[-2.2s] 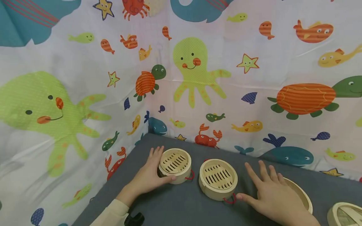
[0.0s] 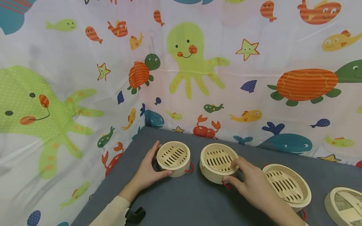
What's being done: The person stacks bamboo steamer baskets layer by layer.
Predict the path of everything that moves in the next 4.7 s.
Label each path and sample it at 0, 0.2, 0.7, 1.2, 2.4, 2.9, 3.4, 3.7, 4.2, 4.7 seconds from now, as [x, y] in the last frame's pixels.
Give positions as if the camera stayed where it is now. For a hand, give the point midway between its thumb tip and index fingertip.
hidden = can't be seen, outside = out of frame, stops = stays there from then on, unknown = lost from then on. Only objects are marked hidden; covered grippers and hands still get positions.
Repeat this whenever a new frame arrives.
bamboo steamer basket with red handles: [218, 163] [215, 157] [203, 149] [189, 149] [177, 153] stops
right hand: [227, 173] [223, 167] [213, 159] [200, 158] [188, 161] [188, 161] [189, 160] [190, 156] [200, 161] [215, 165]

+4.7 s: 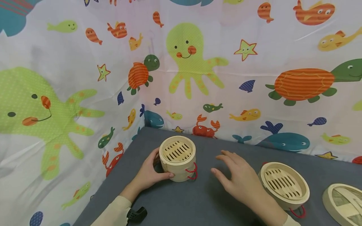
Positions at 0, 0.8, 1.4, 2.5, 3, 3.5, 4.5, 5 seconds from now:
bamboo steamer basket with red handles: [284, 186] [284, 186] [284, 186] [284, 185] [283, 185] [276, 180] [242, 159] [232, 151]
right hand: [215, 164] [248, 169] [268, 185] [285, 198] [284, 197] [278, 190] [248, 169] [239, 163]

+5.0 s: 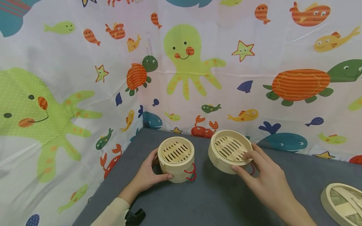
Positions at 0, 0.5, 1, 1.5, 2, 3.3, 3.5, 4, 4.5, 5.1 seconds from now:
bamboo steamer basket with red handles: [230, 151] [221, 147] [207, 143] [189, 138] [181, 139] [175, 145] stops
right hand: [237, 163] [229, 159] [215, 155] [198, 149] [189, 149] [182, 153] [182, 153] [181, 153] [186, 146] [205, 149]

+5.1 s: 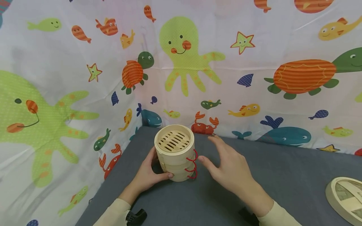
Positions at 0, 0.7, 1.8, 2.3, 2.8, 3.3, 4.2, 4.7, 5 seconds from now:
woven bamboo steamer lid: [348, 200] [348, 200] [348, 200] [348, 200] [348, 200] [348, 200] [348, 200] outside outside
right hand: [205, 147] [217, 152] [247, 160] [264, 164] [289, 169] [318, 181] outside [357, 201] [357, 202]

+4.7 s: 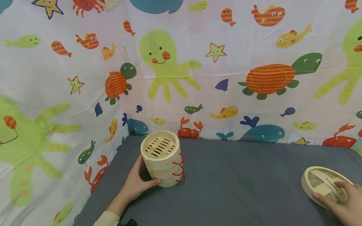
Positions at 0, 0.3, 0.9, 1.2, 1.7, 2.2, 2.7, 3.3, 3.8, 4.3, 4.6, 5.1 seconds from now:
woven bamboo steamer lid: [326, 188] [326, 187] [327, 186] [325, 185] [312, 181] [289, 171] [271, 159] [252, 152] [237, 148] [225, 144] [220, 140] [206, 133]
right hand: [325, 186] [326, 187] [327, 186] [327, 185] [314, 179] [290, 170] [271, 159] [253, 154] [238, 151] [227, 148] [222, 145] [210, 137]

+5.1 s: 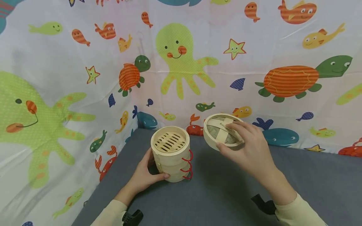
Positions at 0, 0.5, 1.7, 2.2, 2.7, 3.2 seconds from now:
woven bamboo steamer lid: [224, 132] [210, 129] [180, 131] [171, 132] [168, 135] [168, 136]
right hand: [223, 137] [209, 133] [180, 134] [170, 136] [165, 138] [165, 138]

